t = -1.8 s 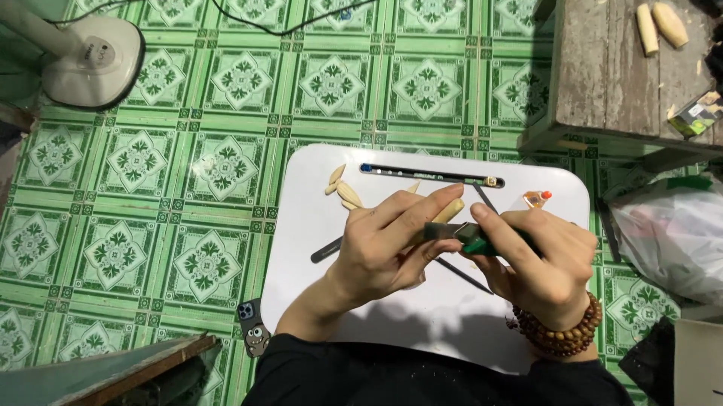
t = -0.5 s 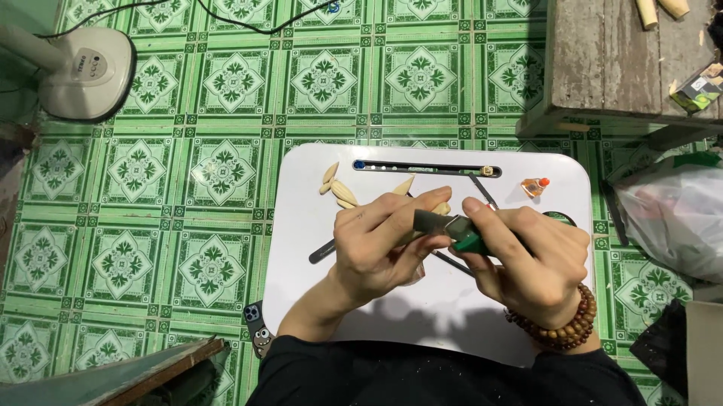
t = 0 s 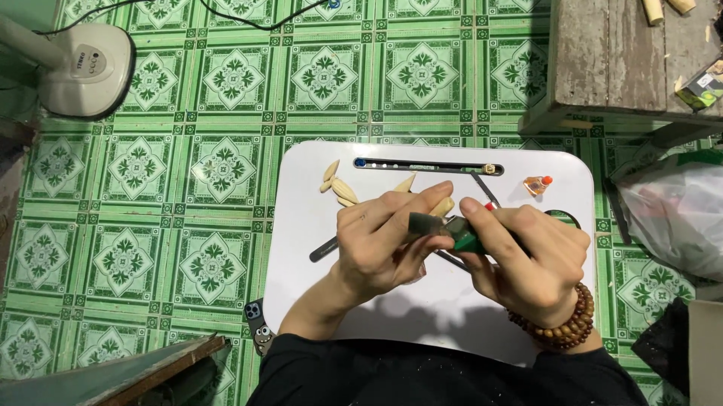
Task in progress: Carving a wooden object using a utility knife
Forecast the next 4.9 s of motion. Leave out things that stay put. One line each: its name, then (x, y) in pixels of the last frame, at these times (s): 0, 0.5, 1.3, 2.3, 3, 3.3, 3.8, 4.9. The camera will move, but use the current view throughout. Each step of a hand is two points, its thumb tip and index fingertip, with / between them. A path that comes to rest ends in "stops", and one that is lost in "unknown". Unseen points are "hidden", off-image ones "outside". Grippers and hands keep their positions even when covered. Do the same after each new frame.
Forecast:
pale wooden carving: (436, 212) (435, 213) (421, 216) (419, 212) (413, 214) (424, 218) (417, 214) (417, 209)
left hand: (447, 245)/(441, 190) (449, 238)/(443, 201) (445, 243)/(435, 185) (443, 244)/(429, 171) (439, 249)/(423, 176) (444, 246)/(436, 180) (441, 251)/(432, 176) (443, 250)/(418, 161)
right hand: (458, 249)/(469, 202) (466, 250)/(475, 201) (450, 248)/(461, 199) (450, 246)/(458, 198) (450, 252)/(453, 205) (451, 250)/(462, 205) (451, 255)/(455, 211) (449, 258)/(455, 210)

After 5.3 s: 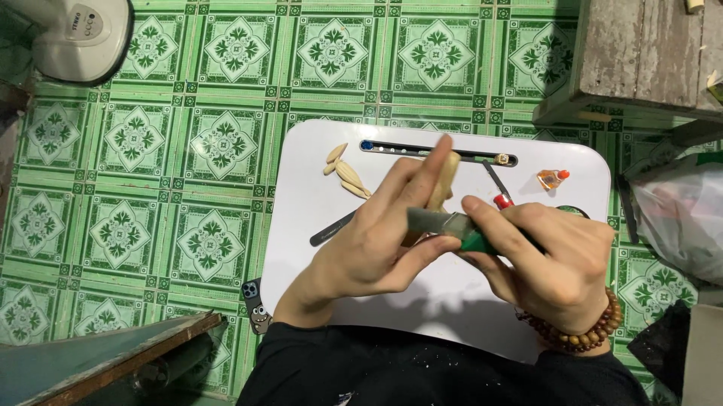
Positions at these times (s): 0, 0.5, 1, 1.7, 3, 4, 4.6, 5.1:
green utility knife: (474, 235) (475, 236) (481, 226) (476, 233) (478, 227) (486, 217) (478, 241) (473, 224)
left hand: (456, 241)/(442, 153) (456, 243)/(444, 190) (459, 230)/(451, 159) (452, 244)/(451, 161) (462, 235)/(445, 146) (464, 222)/(455, 160) (464, 259)/(465, 159) (465, 244)/(461, 171)
right hand: (465, 252)/(476, 200) (461, 250)/(475, 200) (476, 241)/(486, 190) (465, 251)/(477, 198) (467, 240)/(476, 192) (474, 227)/(491, 180) (468, 255)/(469, 203) (458, 240)/(474, 195)

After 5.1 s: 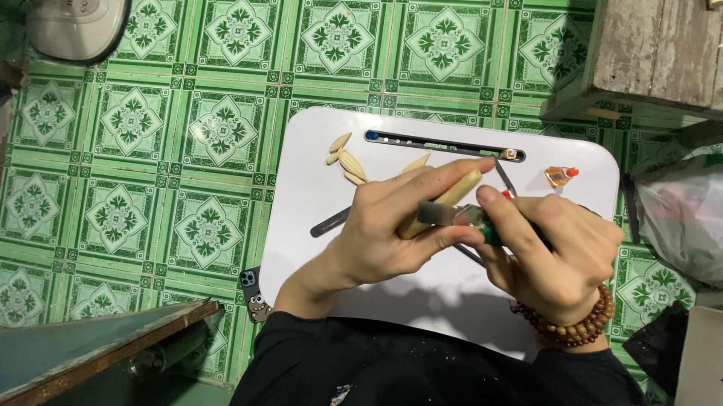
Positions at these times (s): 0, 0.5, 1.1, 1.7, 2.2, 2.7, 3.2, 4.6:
pale wooden carving: (442, 204) (447, 202) (418, 201) (425, 197) (441, 201) (445, 213) (450, 212) (443, 210)
green utility knife: (483, 222) (485, 225) (524, 208) (517, 214) (537, 211) (544, 227) (501, 240) (497, 235)
left hand: (476, 242)/(475, 166) (472, 234)/(472, 170) (450, 220)/(457, 164) (446, 228)/(450, 131) (453, 222)/(451, 156) (466, 223)/(444, 179) (472, 238)/(453, 175) (471, 227)/(455, 176)
right hand: (467, 237)/(486, 192) (467, 237)/(488, 189) (504, 222)/(538, 161) (495, 233)/(520, 172) (533, 236)/(526, 172) (538, 247)/(514, 191) (498, 250)/(493, 216) (486, 240)/(482, 207)

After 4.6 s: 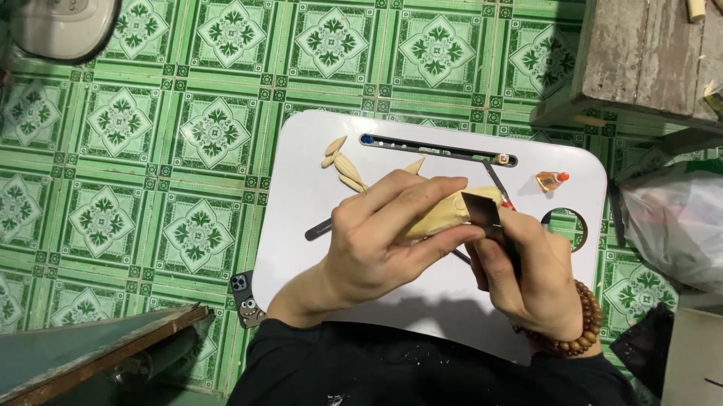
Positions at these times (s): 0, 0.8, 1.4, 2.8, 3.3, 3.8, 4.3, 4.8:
pale wooden carving: (447, 213) (450, 211) (454, 212) (459, 195) (449, 212) (446, 215) (419, 181) (416, 187)
green utility knife: (497, 238) (494, 236) (500, 244) (553, 233) (541, 231) (547, 228) (556, 207) (558, 208)
left hand: (475, 230)/(459, 180) (471, 230)/(463, 181) (473, 254)/(464, 175) (449, 223)/(450, 162) (460, 240)/(453, 167) (460, 244)/(461, 179) (395, 183)/(444, 156) (398, 192)/(449, 166)
right hand: (486, 243)/(483, 211) (482, 242)/(474, 233) (497, 254)/(486, 232) (548, 242)/(555, 208) (530, 233)/(514, 207) (547, 230)/(516, 193) (567, 224)/(539, 156) (552, 221)/(565, 142)

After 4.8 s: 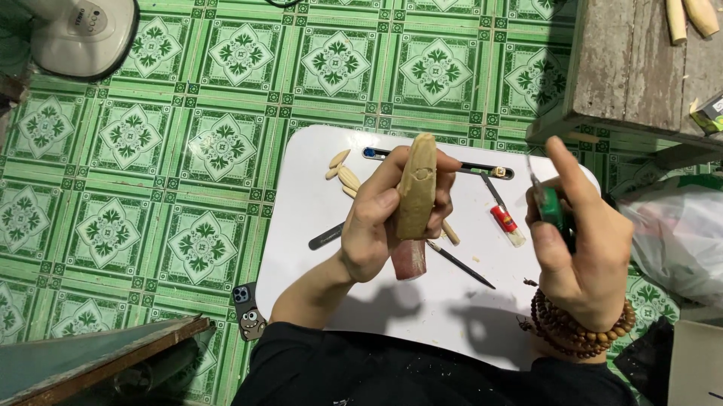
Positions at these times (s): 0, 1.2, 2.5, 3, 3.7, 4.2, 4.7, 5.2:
pale wooden carving: (417, 187) (422, 166) (447, 190) (443, 195) (443, 192) (442, 202) (439, 195) (441, 196)
green utility knife: (550, 209) (515, 207) (482, 220) (485, 226) (482, 224) (490, 220) (484, 224) (486, 225)
left hand: (401, 191)/(447, 169) (432, 191)/(418, 127) (466, 232)/(453, 156) (466, 236)/(456, 158) (467, 238)/(455, 164) (469, 233)/(444, 173) (468, 247)/(458, 161) (464, 237)/(445, 168)
right hand: (545, 221)/(555, 148) (506, 224)/(510, 171) (478, 235)/(483, 187) (474, 239)/(484, 195) (479, 241)/(481, 194) (489, 237)/(501, 187) (479, 239)/(487, 184) (479, 238)/(493, 183)

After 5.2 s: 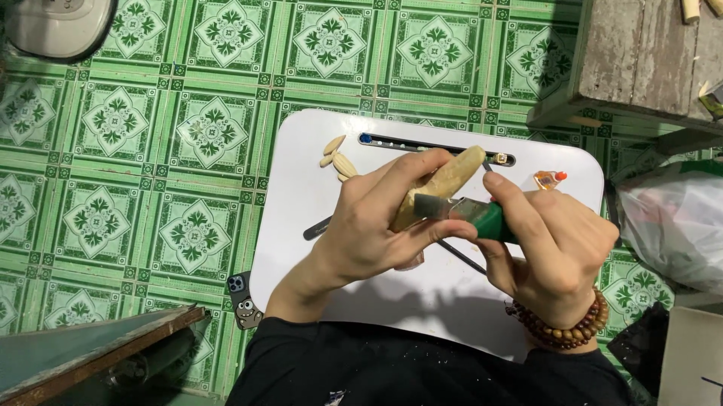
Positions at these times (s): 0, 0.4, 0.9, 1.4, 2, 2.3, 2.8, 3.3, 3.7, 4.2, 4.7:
pale wooden carving: (439, 188) (437, 187) (442, 186) (436, 186) (436, 192) (431, 195) (443, 195) (445, 197) (438, 211) (430, 206) (429, 194)
green utility knife: (487, 219) (488, 217) (489, 219) (484, 216) (483, 219) (492, 216) (492, 220) (494, 224) (517, 210) (491, 230) (487, 216)
left hand: (464, 233)/(445, 158) (462, 227)/(451, 159) (468, 233)/(447, 157) (464, 230)/(452, 159) (460, 235)/(440, 166) (464, 227)/(441, 177) (465, 236)/(458, 172) (467, 237)/(452, 173) (473, 221)/(449, 192) (466, 253)/(455, 186) (460, 231)/(442, 189)
right hand: (480, 234)/(495, 174) (480, 234)/(496, 171) (483, 236)/(499, 176) (474, 234)/(491, 174) (475, 239)/(490, 175) (482, 237)/(505, 175) (479, 244)/(497, 174) (480, 242)/(503, 178) (504, 235)/(531, 167) (481, 250)/(493, 187) (473, 236)/(492, 172)

